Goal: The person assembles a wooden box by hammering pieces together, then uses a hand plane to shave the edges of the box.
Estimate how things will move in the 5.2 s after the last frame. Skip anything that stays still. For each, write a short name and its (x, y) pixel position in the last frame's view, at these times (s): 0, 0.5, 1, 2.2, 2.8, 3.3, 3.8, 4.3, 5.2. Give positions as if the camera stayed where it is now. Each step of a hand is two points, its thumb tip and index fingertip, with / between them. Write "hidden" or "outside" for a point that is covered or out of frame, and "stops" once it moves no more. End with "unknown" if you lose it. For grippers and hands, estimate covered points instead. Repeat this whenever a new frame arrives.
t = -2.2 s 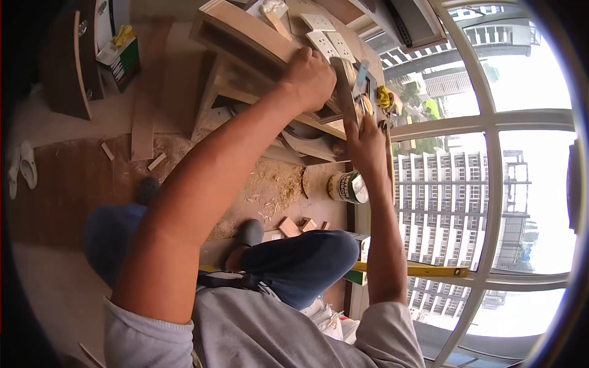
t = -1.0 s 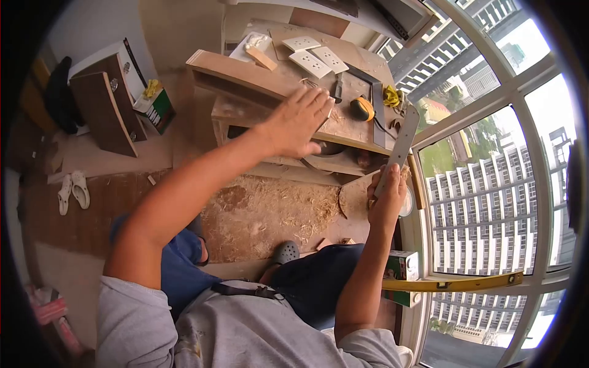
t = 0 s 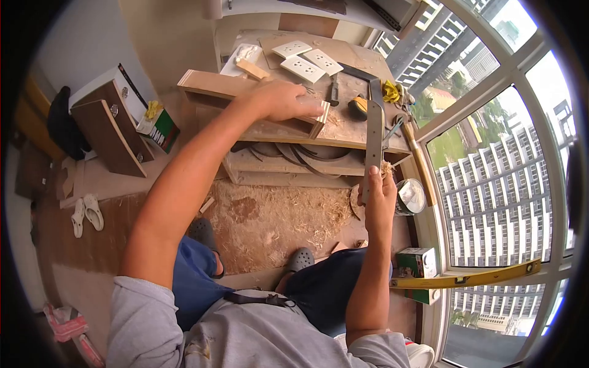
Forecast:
long narrow wooden box: (252, 99) (253, 105) (244, 117) (230, 109) (228, 111) (233, 105) stops
wooden hand plane: (375, 147) (379, 151) (379, 152) (310, 120) (312, 109) (316, 103) (319, 103) (315, 130) (320, 96)
left hand: (316, 115)/(296, 95) (310, 122)/(294, 107) (295, 144)/(295, 96) (288, 132)/(286, 92) (283, 121)/(279, 88) (287, 127)/(289, 93) (286, 136)/(290, 99) (288, 137)/(288, 97) (281, 126)/(281, 89)
right hand: (374, 164)/(367, 171) (379, 166)/(372, 177) (378, 167)/(372, 180) (311, 137)/(332, 142) (315, 119)/(336, 127) (317, 112)/(337, 121) (314, 111)/(334, 122) (308, 137)/(332, 150) (317, 100)/(337, 108)

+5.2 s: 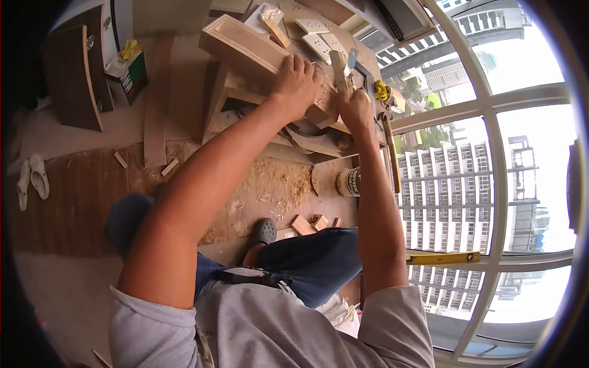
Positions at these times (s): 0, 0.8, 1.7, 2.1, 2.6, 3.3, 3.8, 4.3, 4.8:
wooden hand plane: (342, 82) (340, 82) (337, 76) (336, 76) (332, 94) (335, 87) (332, 87) (342, 75) (336, 97)
right hand: (341, 85)/(352, 97) (338, 87)/(349, 95) (336, 78)/(346, 89) (333, 83)/(345, 93) (330, 104)/(341, 113) (333, 95)/(346, 106) (331, 97)/(344, 108) (339, 85)/(352, 94) (332, 110)/(346, 118)

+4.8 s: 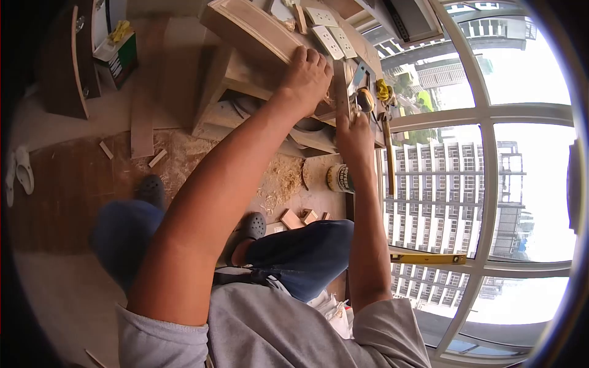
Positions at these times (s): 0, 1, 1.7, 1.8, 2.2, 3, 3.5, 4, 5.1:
wooden hand plane: (344, 97) (348, 78) (343, 75) (345, 79) (346, 85) (340, 100) (381, 137) (352, 78) (351, 76)
left hand: (308, 87)/(321, 58) (312, 83)/(319, 56) (309, 86)/(320, 57) (309, 87)/(320, 59) (309, 87)/(321, 57) (306, 94)/(319, 55) (303, 102)/(327, 52) (306, 100)/(324, 62) (306, 88)/(323, 57)
right hand: (339, 110)/(351, 119) (344, 81)/(355, 92) (339, 84)/(352, 94) (340, 88)/(351, 99) (341, 94)/(353, 104) (335, 115)/(348, 127) (374, 149)/(367, 159) (349, 83)/(356, 94) (348, 86)/(356, 99)

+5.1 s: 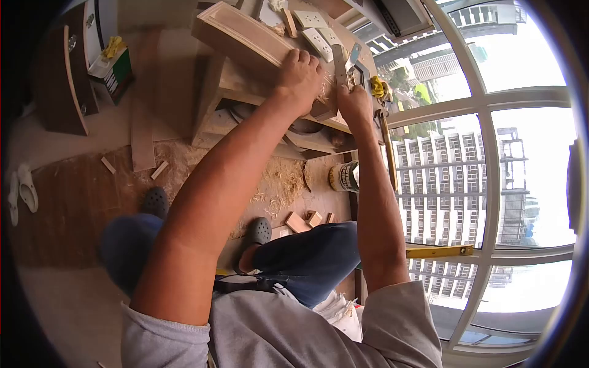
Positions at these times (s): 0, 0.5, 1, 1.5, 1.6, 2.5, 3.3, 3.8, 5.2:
long narrow wooden box: (262, 53) (259, 56) (260, 55) (262, 55) (261, 55) (266, 54) (288, 63) (268, 53) (265, 54)
wooden hand plane: (343, 76) (338, 97) (337, 104) (343, 76) (342, 80) (349, 123) (365, 111) (338, 88) (337, 92)
left hand: (300, 92)/(315, 60) (302, 90)/(314, 60) (302, 91)/(312, 59) (302, 90)/(312, 59) (302, 91)/(313, 61) (300, 101)/(314, 57) (307, 115)/(327, 60) (304, 107)/(317, 62) (303, 106)/(316, 61)
right hand: (341, 86)/(351, 99) (335, 112)/(344, 123) (336, 119)/(345, 128) (338, 78)/(347, 94) (336, 93)/(345, 105) (351, 144)/(358, 155) (366, 124)/(363, 134) (336, 97)/(346, 108) (336, 100)/(346, 111)

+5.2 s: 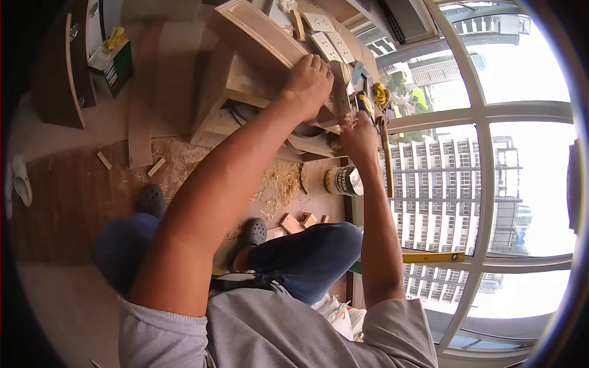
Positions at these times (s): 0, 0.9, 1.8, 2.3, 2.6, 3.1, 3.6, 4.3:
long narrow wooden box: (275, 57) (276, 58) (275, 57) (300, 64) (309, 71) (308, 76) (287, 68) (254, 49)
wooden hand plane: (343, 99) (345, 104) (347, 91) (383, 150) (387, 156) (383, 159) (371, 129) (333, 97)
left hand: (308, 111)/(324, 66) (311, 108)/(324, 63) (309, 111)/(325, 62) (321, 130)/(341, 84) (318, 203)/(349, 176) (295, 112)/(329, 73) (306, 116)/(329, 65) (296, 94)/(312, 61)
right hand: (342, 108)/(351, 118) (341, 116)/(351, 125) (345, 101)/(352, 113) (382, 164)/(371, 171) (385, 167)/(373, 169) (380, 171)/(368, 166) (367, 144)/(358, 155) (332, 106)/(341, 115)

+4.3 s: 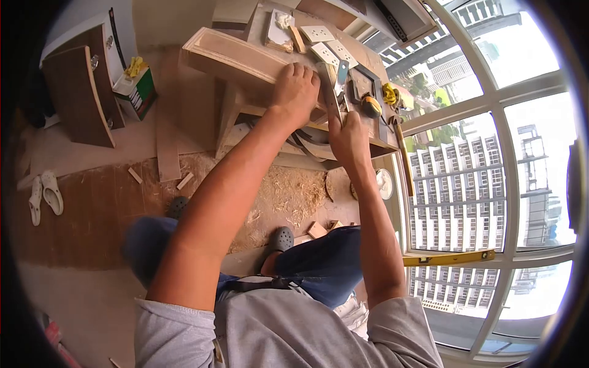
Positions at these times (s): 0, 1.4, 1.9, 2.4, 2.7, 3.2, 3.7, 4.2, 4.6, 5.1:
wooden hand plane: (333, 100) (330, 98) (372, 84) (335, 72) (333, 72) (330, 100) (335, 77) (331, 100) (328, 87) (333, 95)
right hand: (333, 109)/(345, 117) (331, 110)/(345, 114) (358, 103)/(361, 113) (334, 78)/(345, 89) (330, 82)/(344, 91) (328, 106)/(344, 114) (333, 84)/(345, 94) (329, 113)/(346, 118) (330, 97)/(344, 106) (331, 105)/(346, 111)

